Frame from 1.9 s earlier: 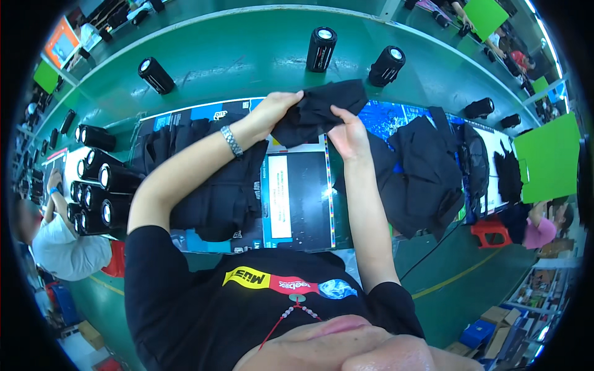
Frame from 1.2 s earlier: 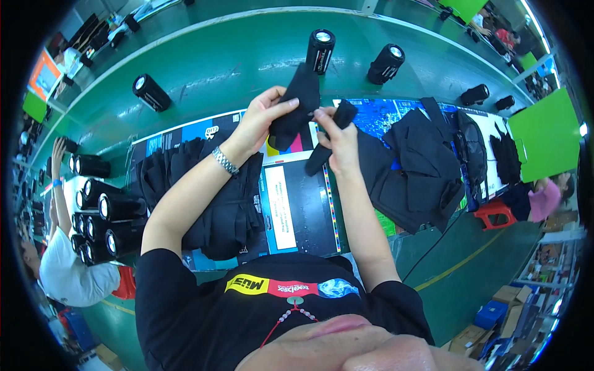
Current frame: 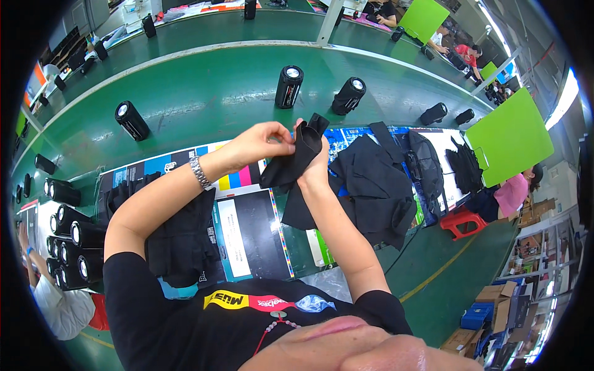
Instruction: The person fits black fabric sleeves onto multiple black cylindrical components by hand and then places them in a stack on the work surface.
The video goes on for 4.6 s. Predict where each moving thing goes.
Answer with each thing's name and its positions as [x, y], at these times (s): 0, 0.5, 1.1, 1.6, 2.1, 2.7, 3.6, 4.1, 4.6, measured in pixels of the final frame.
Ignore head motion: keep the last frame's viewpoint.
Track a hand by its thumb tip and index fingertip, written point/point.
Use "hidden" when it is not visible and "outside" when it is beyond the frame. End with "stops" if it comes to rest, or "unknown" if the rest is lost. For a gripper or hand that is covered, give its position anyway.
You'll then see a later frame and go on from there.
black fabric sleeve: [290, 160] [303, 124] [304, 77] [281, 94] [299, 99] [312, 109] [295, 91] [310, 87] [310, 86]
black fabric sleeve: [317, 124] [307, 170] [307, 127] [307, 103] [321, 119] [316, 110] [306, 94] [323, 97] [325, 95]
black cylindrical speaker: [289, 87] [289, 87] [289, 87] [289, 87] [287, 88] [309, 90] [294, 81] [322, 89] [323, 94]
left hand: [291, 146]/[290, 142] [283, 102]/[296, 106] [293, 70]/[292, 70] [267, 95]/[270, 97] [298, 82]/[300, 88] [294, 78]/[299, 85] [300, 72]/[297, 73] [310, 78]/[303, 77] [314, 87]/[309, 84]
right hand: [304, 124]/[300, 124] [329, 127]/[319, 122] [322, 73]/[325, 66] [293, 90]/[297, 98] [307, 99]/[309, 104] [318, 111]/[318, 112] [290, 99]/[310, 85] [298, 99]/[315, 96] [312, 104]/[318, 97]

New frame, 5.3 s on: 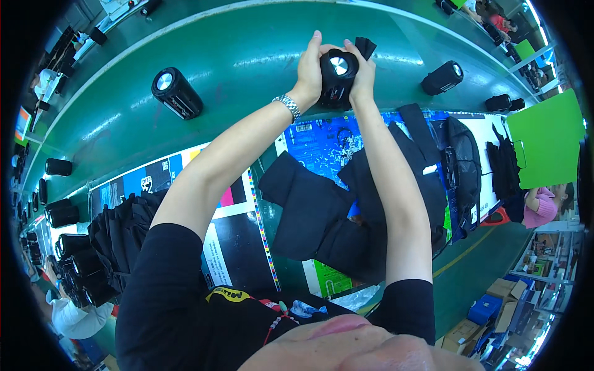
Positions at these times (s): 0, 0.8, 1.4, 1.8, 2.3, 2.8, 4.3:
black fabric sleeve: [365, 48] [378, 82] [256, 155] [230, 175] [225, 195] [252, 82] [293, 81]
black cylindrical speaker: [337, 79] [293, 176] stops
black cylindrical speaker: [177, 93] [177, 93] [177, 93] [177, 93] [177, 93] [177, 93] [287, 77]
left hand: [314, 33]/[344, 50] [277, 48]/[286, 57] [209, 138]/[214, 129] [206, 160]/[218, 161] [200, 170]/[214, 169] [231, 72]/[233, 70] [277, 64]/[276, 65]
right hand: [348, 41]/[345, 45] [422, 48]/[381, 52] [272, 132]/[261, 136] [282, 138]/[266, 128] [245, 188]/[235, 170] [280, 64]/[278, 57] [310, 77]/[308, 79]

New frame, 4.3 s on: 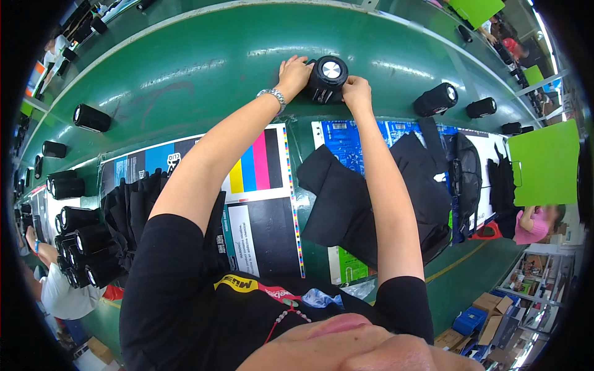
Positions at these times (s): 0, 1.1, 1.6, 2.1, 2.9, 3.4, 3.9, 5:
black fabric sleeve: [325, 83] [283, 63] [287, 60] [298, 62] [313, 78] hidden hidden hidden
loose black fabric pieces: [332, 197] [332, 197] [332, 197] [332, 197] [332, 197] [332, 197] [354, 191] [369, 249]
black cylindrical speaker: [327, 80] [273, 78] [288, 68] [297, 77] [311, 73] [344, 132] stops
left hand: [312, 65]/[309, 66] [281, 34]/[285, 35] [288, 41]/[282, 42] [300, 42]/[300, 38] [287, 50]/[308, 62] [245, 57]/[242, 67] [242, 199]/[247, 185] [201, 226]/[194, 205]
right hand: [342, 82]/[339, 83] [269, 85]/[295, 57] [274, 72]/[300, 47] [311, 63]/[315, 49] [331, 55]/[318, 55] [332, 165]/[339, 133] [370, 200]/[371, 192] [358, 206]/[382, 179]

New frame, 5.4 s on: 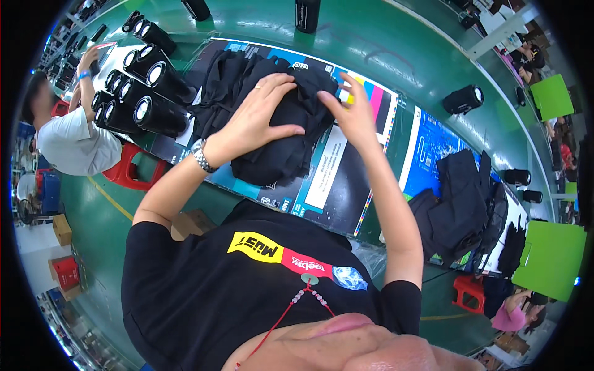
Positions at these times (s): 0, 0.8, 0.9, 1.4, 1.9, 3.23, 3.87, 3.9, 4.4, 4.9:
black fabric sleeve: hidden hidden hidden hidden hidden [403, 98] [428, 99] [427, 95] [399, 82] [389, 34]
black fabric sleeve: hidden hidden hidden hidden hidden [393, 151] [388, 142] [388, 139] [376, 127] [391, 76]
bunch of black fabric sleeves: [311, 107] [338, 83] [379, 79] [349, 140] [347, 154] [341, 159] stops
left hand: [298, 128]/[295, 83] [295, 142]/[292, 87] [295, 142]/[295, 91] [344, 119]/[349, 88] [346, 138]/[348, 130] [412, 87]/[419, 74] [429, 82]/[424, 83] [427, 80]/[422, 81] [391, 64]/[401, 75] [383, 26]/[380, 27]
right hand: [323, 96]/[344, 77] [385, 59]/[382, 59] [421, 68]/[415, 61] [386, 96]/[367, 97] [397, 122]/[393, 121] [451, 94]/[419, 91] [442, 101]/[434, 92] [436, 98]/[434, 91] [421, 68]/[419, 62] [413, 35]/[414, 33]

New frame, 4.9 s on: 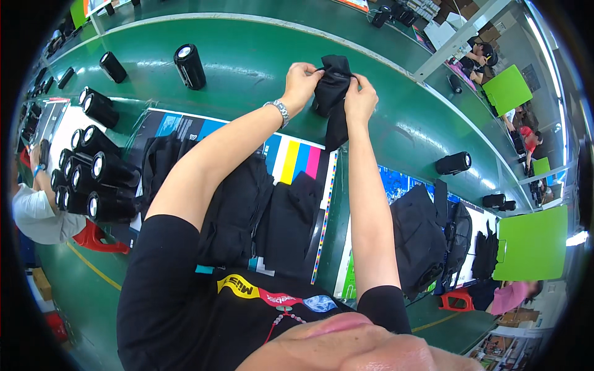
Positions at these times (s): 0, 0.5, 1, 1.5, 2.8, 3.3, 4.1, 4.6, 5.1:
black fabric sleeve: [332, 82] [345, 93] [353, 108] [366, 121] [374, 108] [387, 118] [381, 122] [391, 115] [404, 133]
black fabric sleeve: [336, 128] [345, 139] [342, 150] [350, 164] [365, 158] [362, 169] [363, 173] [363, 176] [400, 188]
black cylindrical speaker: [323, 100] [323, 100] [352, 104] [373, 113] [379, 118] [391, 129] [391, 137] [390, 136] [399, 147]
left hand: [326, 73]/[322, 75] [347, 74]/[341, 85] [358, 95]/[358, 97] [357, 78]/[362, 87] [344, 74]/[349, 83] [392, 112]/[388, 104] [389, 112]/[381, 112] [399, 110]/[388, 107] [410, 127]/[405, 123]
right hand: [358, 79]/[359, 76] [360, 96]/[357, 103] [369, 115]/[365, 117] [371, 124]/[369, 130] [358, 124]/[375, 105] [397, 125]/[395, 127] [391, 122]/[388, 124] [379, 128]/[382, 126] [411, 135]/[408, 132]

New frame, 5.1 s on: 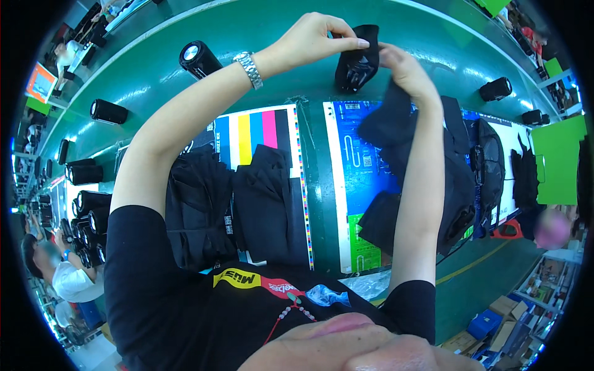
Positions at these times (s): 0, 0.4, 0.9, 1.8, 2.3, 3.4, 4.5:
black fabric sleeve: [361, 51] [373, 55] [368, 68] hidden hidden hidden hidden
black fabric sleeve: [387, 121] [364, 103] [359, 104] [273, 64] [235, 93] [296, 41] [317, 62]
black cylindrical speaker: [354, 71] [370, 67] [368, 63] [389, 74] stops
black cylindrical speaker: [200, 60] [200, 60] [200, 60] [200, 60] [200, 60] [200, 60] [302, 53]
left hand: [358, 40]/[354, 39] [359, 16]/[374, 35] [353, 34]/[364, 44] [263, 63]/[273, 49] [216, 76]/[232, 63] [284, 12]/[289, 26] [309, 29]/[307, 29]
right hand: [371, 49]/[373, 49] [385, 23]/[366, 29] [386, 49]/[378, 53] [298, 47]/[298, 46] [253, 85]/[258, 78] [312, 36]/[308, 39] [332, 63]/[336, 62]

